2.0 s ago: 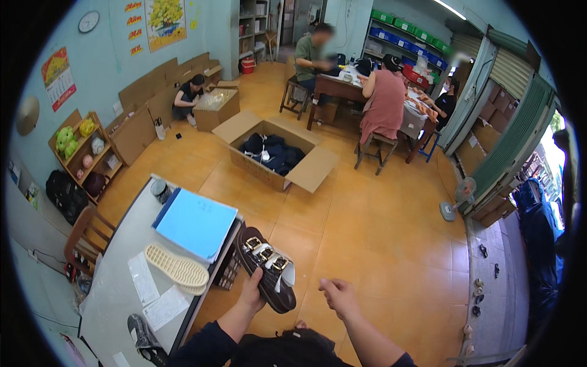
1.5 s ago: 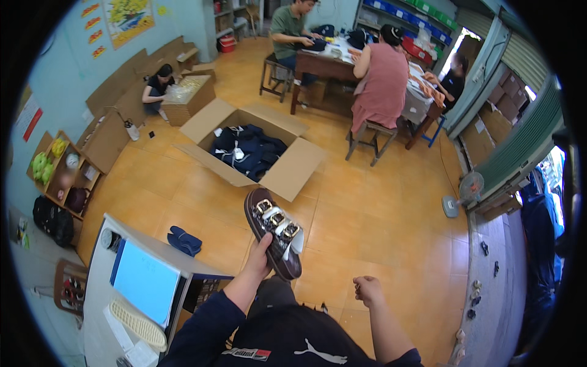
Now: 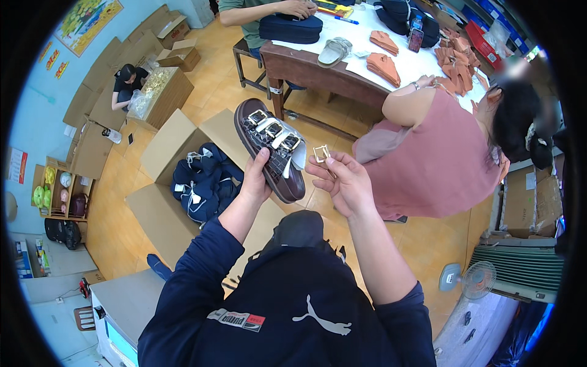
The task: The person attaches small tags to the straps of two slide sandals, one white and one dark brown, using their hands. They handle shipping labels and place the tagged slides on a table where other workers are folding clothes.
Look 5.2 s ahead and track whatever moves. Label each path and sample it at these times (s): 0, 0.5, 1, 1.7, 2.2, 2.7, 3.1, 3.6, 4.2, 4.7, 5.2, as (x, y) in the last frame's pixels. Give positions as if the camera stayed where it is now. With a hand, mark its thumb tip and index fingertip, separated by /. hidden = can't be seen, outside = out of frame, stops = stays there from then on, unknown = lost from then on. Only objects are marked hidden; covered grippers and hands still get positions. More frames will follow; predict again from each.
dark brown buckled slide sandal: (271, 150) (297, 91) (313, 66) (301, 68) (315, 75) (320, 82) (325, 81) (326, 83) (331, 79) (330, 78) (323, 73)
small gold buckle: (321, 153) (335, 99) (345, 80) (340, 74) (338, 101) (339, 75) (332, 76) (333, 78) (338, 77) (339, 77) (331, 70)
left hand: (263, 149)/(276, 141) (298, 97)/(302, 91) (308, 66)/(315, 68) (300, 66)/(306, 70) (303, 68)/(315, 74) (312, 71)/(320, 77) (317, 74)/(324, 75) (317, 75)/(325, 80) (321, 69)/(330, 75) (322, 70)/(331, 74) (315, 65)/(325, 70)
right hand: (332, 158)/(325, 156) (344, 103)/(340, 102) (353, 72)/(346, 74) (329, 70)/(332, 66) (339, 94)/(337, 99) (344, 74)/(343, 74) (337, 75)/(336, 74) (337, 76)/(338, 78) (360, 91)/(360, 87) (359, 95)/(361, 93) (355, 92)/(349, 98)

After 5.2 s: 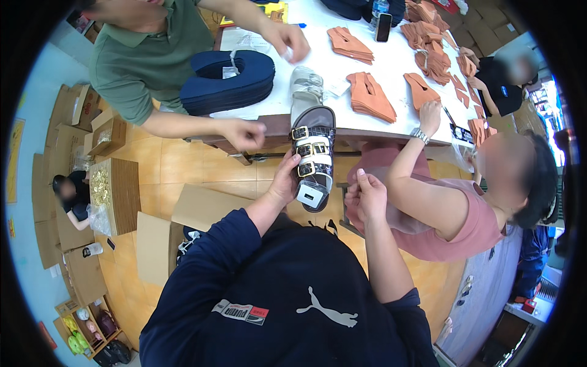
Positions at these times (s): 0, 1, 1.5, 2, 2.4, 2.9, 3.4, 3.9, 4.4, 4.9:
dark brown buckled slide sandal: (313, 158) (298, 155) (295, 153) (297, 153) (304, 158) (307, 159) (297, 155) (301, 158) (315, 158) (279, 154)
small gold buckle: (320, 149) (306, 141) (306, 139) (308, 140) (315, 149) (312, 148) (310, 146) (317, 146) (330, 148) (286, 148)
left hand: (299, 154)/(310, 145) (288, 151)/(297, 144) (292, 151)/(300, 141) (293, 153)/(299, 141) (299, 158)/(302, 145) (306, 165)/(308, 152) (295, 155)/(298, 142) (294, 159)/(301, 142) (305, 160)/(313, 142) (267, 165)/(275, 147)
right hand: (361, 171)/(354, 179) (336, 152)/(333, 149) (330, 158)/(327, 155) (327, 154)/(326, 152) (323, 148)/(323, 145) (326, 152)/(327, 147) (317, 142)/(317, 136) (324, 144)/(323, 135) (339, 146)/(339, 137) (331, 136)/(334, 138)

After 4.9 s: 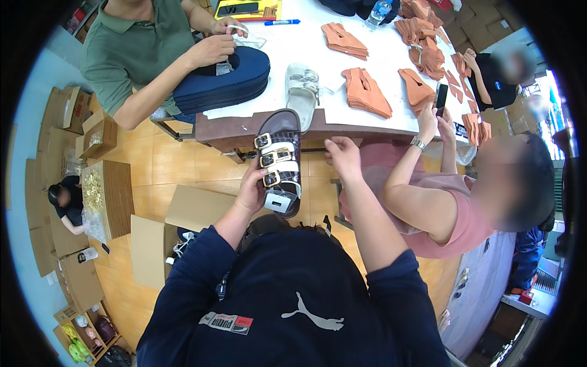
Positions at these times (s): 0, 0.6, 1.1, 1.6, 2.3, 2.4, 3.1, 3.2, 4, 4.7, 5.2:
dark brown buckled slide sandal: (279, 161) (262, 143) (286, 109) (318, 84) (314, 79) (314, 76) (320, 72) (320, 72) (320, 72) hidden hidden
small gold buckle: (283, 153) (260, 138) (288, 98) (321, 75) (318, 73) (319, 70) (318, 66) (318, 66) hidden hidden hidden
white slide sandal: (302, 94) (303, 94) (333, 137) (347, 170) (345, 169) (345, 165) (351, 176) (351, 178) (413, 295) outside outside
left hand: (265, 171)/(272, 151) (245, 157)/(248, 141) (268, 115)/(274, 103) (300, 82)/(300, 81) (299, 74)/(298, 77) (299, 73)/(297, 76) (285, 65)/(285, 74) (281, 66)/(280, 75) (374, 266)/(387, 252) outside/(397, 366) outside
right hand: (329, 139)/(331, 141) (301, 128)/(301, 131) (336, 185)/(334, 181) (344, 219)/(344, 213) (346, 218)/(346, 212) (346, 217)/(347, 211) (355, 226)/(355, 219) (357, 229)/(357, 222) (402, 304)/(403, 293) outside/(378, 364) outside

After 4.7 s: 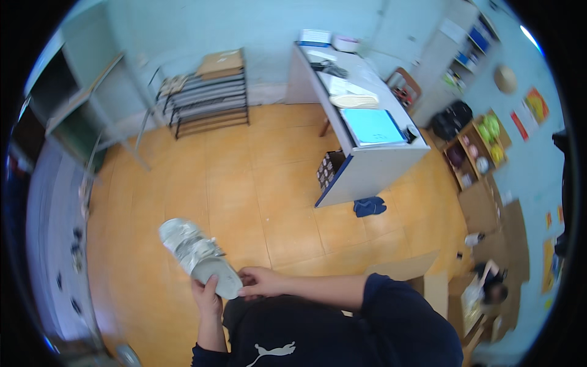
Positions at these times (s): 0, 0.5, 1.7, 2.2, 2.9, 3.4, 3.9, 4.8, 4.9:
white slide sandal: (200, 257) (279, 158) (324, 85) (328, 71) stops
paper slip in plastic sleeve: (338, 87) (338, 87) (338, 87) (336, 88) (343, 77) (338, 74) (334, 72) (338, 66) (339, 60)
paper slip in plastic sleeve: (357, 89) (357, 89) (357, 89) (357, 89) (332, 106) (334, 108) (333, 109) (334, 115) (345, 117)
left hand: (217, 275)/(206, 262) (270, 163)/(270, 159) (318, 79)/(321, 80) (331, 83)/(331, 87) (330, 75)/(333, 78) (324, 71)/(327, 74) (319, 67)/(322, 69) (324, 60)/(327, 62) (324, 55)/(328, 56)
right hand: (242, 287)/(239, 279) (314, 203)/(312, 205) (340, 112)/(351, 114) (342, 100)/(344, 100) (326, 114)/(342, 115) (324, 114)/(346, 118) (324, 113)/(343, 119) (336, 112)/(343, 123) (349, 114)/(352, 123)

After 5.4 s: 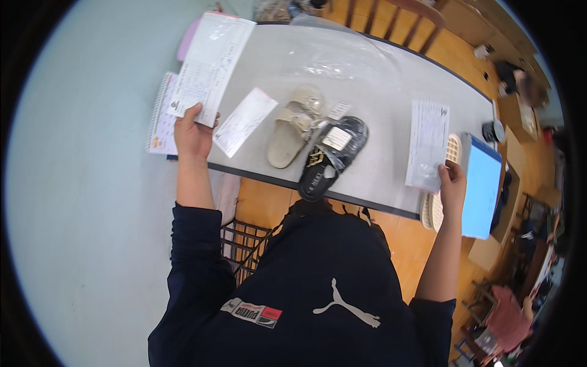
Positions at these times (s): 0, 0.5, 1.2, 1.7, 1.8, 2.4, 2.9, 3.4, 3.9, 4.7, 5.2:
paper slip in plastic sleeve: (211, 69) (165, 166) (164, 151) (157, 153) (152, 143) (340, 227) (484, 282) (502, 301) (536, 277) (544, 268) (539, 270)
paper slip in plastic sleeve: (427, 145) (391, 156) (391, 156) (391, 156) (391, 156) (391, 156) (391, 156) hidden hidden hidden hidden
paper slip in plastic sleeve: (245, 121) (245, 121) (246, 132) (250, 133) (250, 133) (306, 58) (459, 327) (493, 326) (528, 296) (541, 279) (537, 280)
left hand: (198, 105)/(200, 95) (165, 201)/(162, 192) (167, 188)/(165, 177) (162, 187)/(164, 180) (162, 181)/(167, 176) (178, 120)/(182, 116) (467, 293)/(470, 285) (491, 306)/(493, 301) (528, 282)/(530, 278) (539, 269)/(539, 268) (536, 273)/(535, 271)
right hand: (442, 164)/(443, 160) (237, 169)/(227, 146) (232, 148)/(226, 142) (225, 136)/(227, 132) (225, 135)/(227, 130) (304, 52)/(310, 44) (447, 325)/(450, 318) (474, 328)/(474, 325) (459, 324)/(456, 324) (489, 309)/(487, 309) (506, 293)/(504, 293)

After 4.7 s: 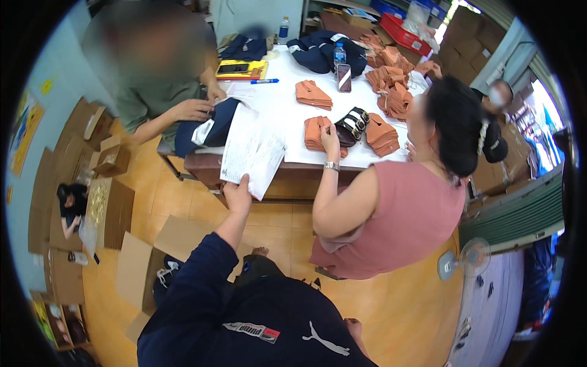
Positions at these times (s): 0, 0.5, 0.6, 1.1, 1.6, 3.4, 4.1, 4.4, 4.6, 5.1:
paper slip in plastic sleeve: (240, 145) (269, 128) (269, 130) (259, 132) (207, 171) (253, 153) (263, 149) (259, 154) stops
paper slip in plastic sleeve: (265, 163) (284, 134) (285, 134) (284, 142) (285, 151) (259, 178) (275, 170) stops
left hand: (246, 176)/(245, 173) (272, 141)/(271, 139) (270, 143)/(270, 143) (247, 152)/(250, 152) (194, 188)/(198, 181) (227, 168)/(230, 166) (260, 157)/(260, 156) (260, 159)/(260, 167) (261, 164)/(257, 175) (241, 258)/(240, 259)
right hand: (344, 319)/(344, 321) (307, 314)/(307, 316) (305, 315)/(305, 316) (292, 250)/(296, 253) (284, 168)/(278, 179) (272, 227)/(276, 228) (297, 307)/(298, 311) (301, 306)/(302, 309) (304, 313)/(307, 317) (319, 325)/(321, 323)

